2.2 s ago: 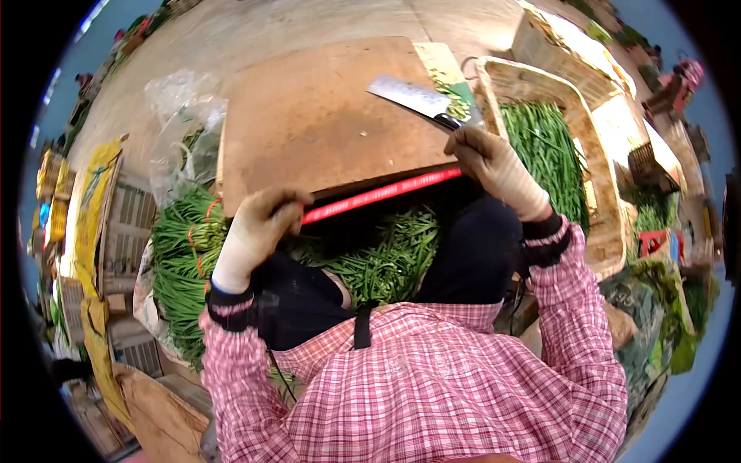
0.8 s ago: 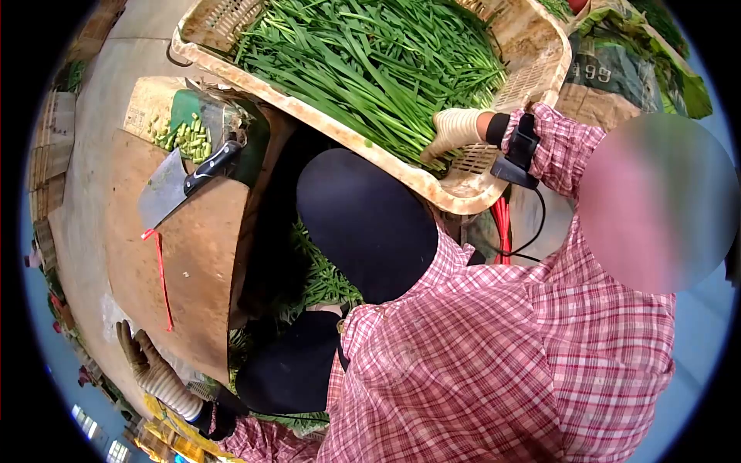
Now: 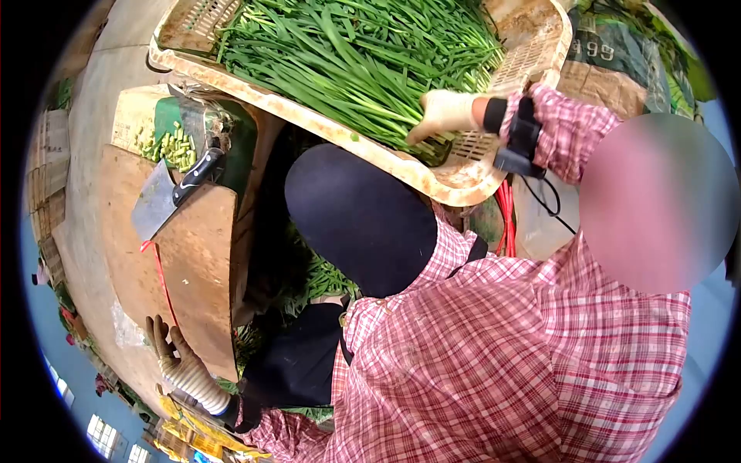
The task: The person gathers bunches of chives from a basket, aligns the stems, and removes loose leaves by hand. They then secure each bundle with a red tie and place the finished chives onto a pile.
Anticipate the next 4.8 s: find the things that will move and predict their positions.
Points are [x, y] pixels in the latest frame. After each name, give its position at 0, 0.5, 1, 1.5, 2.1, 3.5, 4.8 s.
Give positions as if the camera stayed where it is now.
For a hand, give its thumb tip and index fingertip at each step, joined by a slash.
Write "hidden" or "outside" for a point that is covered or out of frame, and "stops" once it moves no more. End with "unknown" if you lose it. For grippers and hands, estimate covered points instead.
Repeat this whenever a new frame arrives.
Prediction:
bunch of green chives: [365, 98] [350, 77] [395, 85] [359, 18] outside [119, 327] [235, 449]
left hand: [171, 331]/[154, 319] [182, 327]/[165, 309] [367, 120]/[395, 20] [372, 52]/[359, 1] [128, 52]/[249, 27] [166, 311]/[133, 307] [247, 447]/[225, 446]
right hand: [413, 143]/[434, 124] [411, 117]/[404, 101] [432, 89]/[408, 89] [433, 17]/outside outside [147, 358]/[127, 335] [210, 369]/[206, 360]

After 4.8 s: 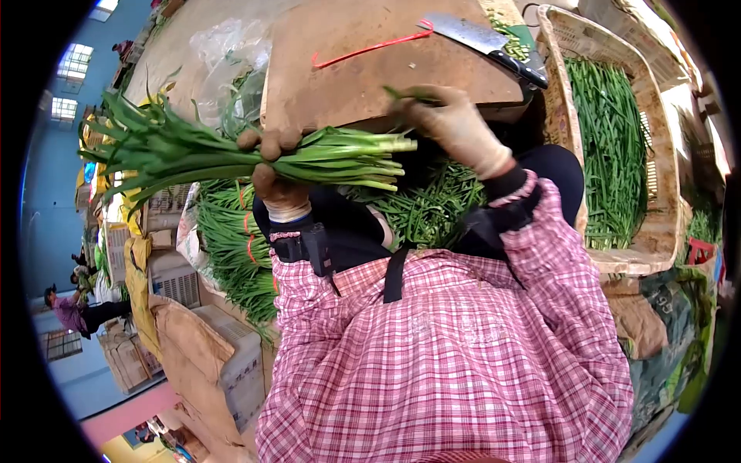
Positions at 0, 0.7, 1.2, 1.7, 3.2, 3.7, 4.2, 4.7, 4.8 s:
bunch of green chives: [249, 154] [233, 195] [241, 205] [258, 138] [293, 116] [296, 119] [287, 120] [270, 130] [261, 134]
left hand: [266, 172]/[246, 139] [248, 237]/[224, 208] [254, 245]/[232, 226] [258, 136]/[255, 115] [261, 105]/[274, 94] [266, 106]/[280, 96] [266, 107]/[281, 90] [254, 117]/[269, 98] [243, 121]/[259, 102]
right hand: [408, 106]/[397, 102] [414, 146]/[423, 140] [403, 148]/[404, 155] [437, 113]/[436, 105] [391, 123]/[385, 126] [400, 131]/[392, 126] [389, 130]/[393, 114] [399, 134]/[397, 133] [431, 151]/[436, 138]

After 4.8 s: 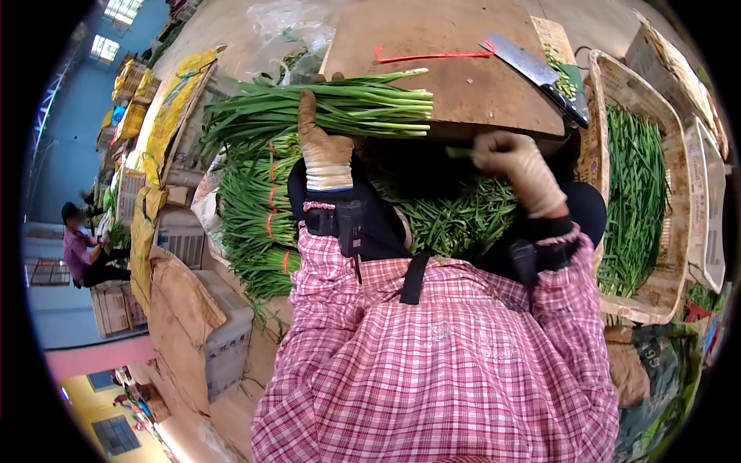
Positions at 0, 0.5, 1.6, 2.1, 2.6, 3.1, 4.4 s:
bunch of green chives: [318, 109] [325, 105] [315, 65] [429, 80] [418, 94] [399, 93] [406, 102]
left hand: [305, 92]/[322, 79] [342, 91]/[354, 86] [359, 101]/[354, 67] [427, 122]/[452, 102] [423, 100]/[455, 98] [416, 96]/[438, 94] [408, 113]/[426, 92]
right hand: [477, 163]/[482, 153] [430, 127]/[432, 110] [412, 128]/[415, 92] [468, 141]/[450, 143] [464, 120]/[468, 112] [494, 175]/[487, 165] [469, 91]/[462, 89]

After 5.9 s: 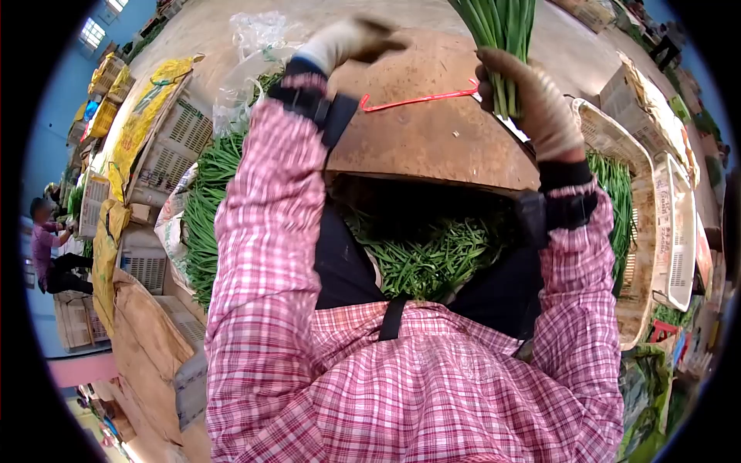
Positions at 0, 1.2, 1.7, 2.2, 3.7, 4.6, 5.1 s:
bunch of green chives: [500, 29] [404, 86] stops
bunch of green chives: hidden hidden hidden hidden [581, 202] [604, 212] [598, 210]
left hand: [403, 59]/[390, 44] [357, 110]/[349, 94] [398, 117]/[382, 122] [353, 90]/[342, 77] [425, 106]/[444, 89] [600, 194]/[617, 176] [587, 175]/[599, 159]
right hand: [486, 52]/[481, 67] [411, 120]/[424, 145] [412, 155]/[420, 146] [633, 238]/[629, 236] [587, 164]/[602, 157] [627, 172]/[624, 167] [626, 173]/[626, 170]

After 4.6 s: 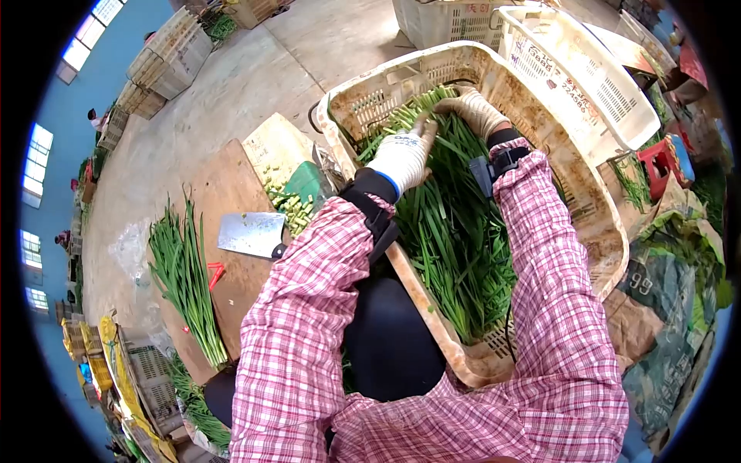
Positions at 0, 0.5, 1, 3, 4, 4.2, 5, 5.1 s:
bunch of green chives: [452, 179] [451, 175] [453, 178] [225, 453] [241, 441] [243, 439] [223, 437] [224, 437]
left hand: [425, 168]/[430, 123] [404, 157]/[404, 121] [426, 135]/[420, 116] [172, 446]/[193, 403] outside/[252, 447] outside/[251, 444] [216, 451]/[207, 427] [213, 451]/[210, 429]
right hand: [434, 108]/[433, 100] [443, 102]/[445, 94] [435, 110]/[442, 94] [94, 355]/[95, 326] [263, 362]/[271, 352] [276, 384]/[282, 377] [292, 352]/[286, 339] [278, 368]/[266, 355]

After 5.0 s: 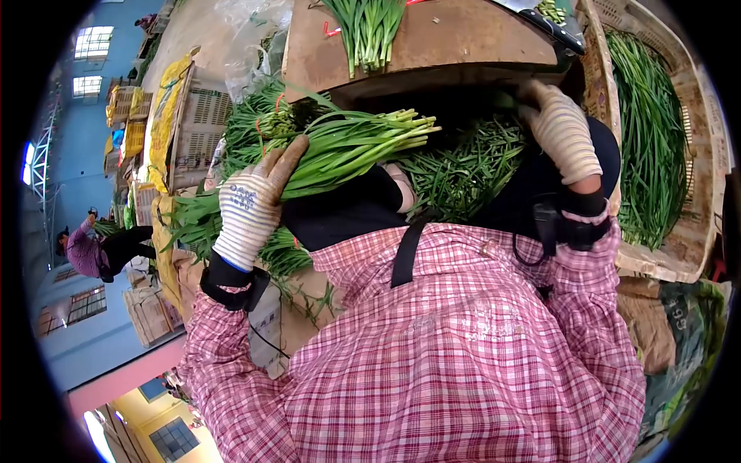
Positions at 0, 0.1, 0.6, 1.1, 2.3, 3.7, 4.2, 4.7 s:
bunch of green chives: [310, 164] [313, 164] [327, 176] [341, 183] [343, 180] [335, 164] [335, 171] [339, 170]
left hand: [274, 186]/[304, 137] [272, 183]/[307, 140] [288, 187]/[316, 166] [305, 187]/[335, 172] [302, 184]/[335, 164] [290, 174]/[330, 135] [336, 214]/[336, 191] [341, 214]/[337, 187]
right hand: [508, 98]/[505, 85] [482, 104]/[475, 84] [471, 93]/[473, 86] [427, 117]/[438, 103] [421, 134]/[416, 118] [444, 127]/[446, 119] [465, 86]/[467, 72] [430, 128]/[435, 114]

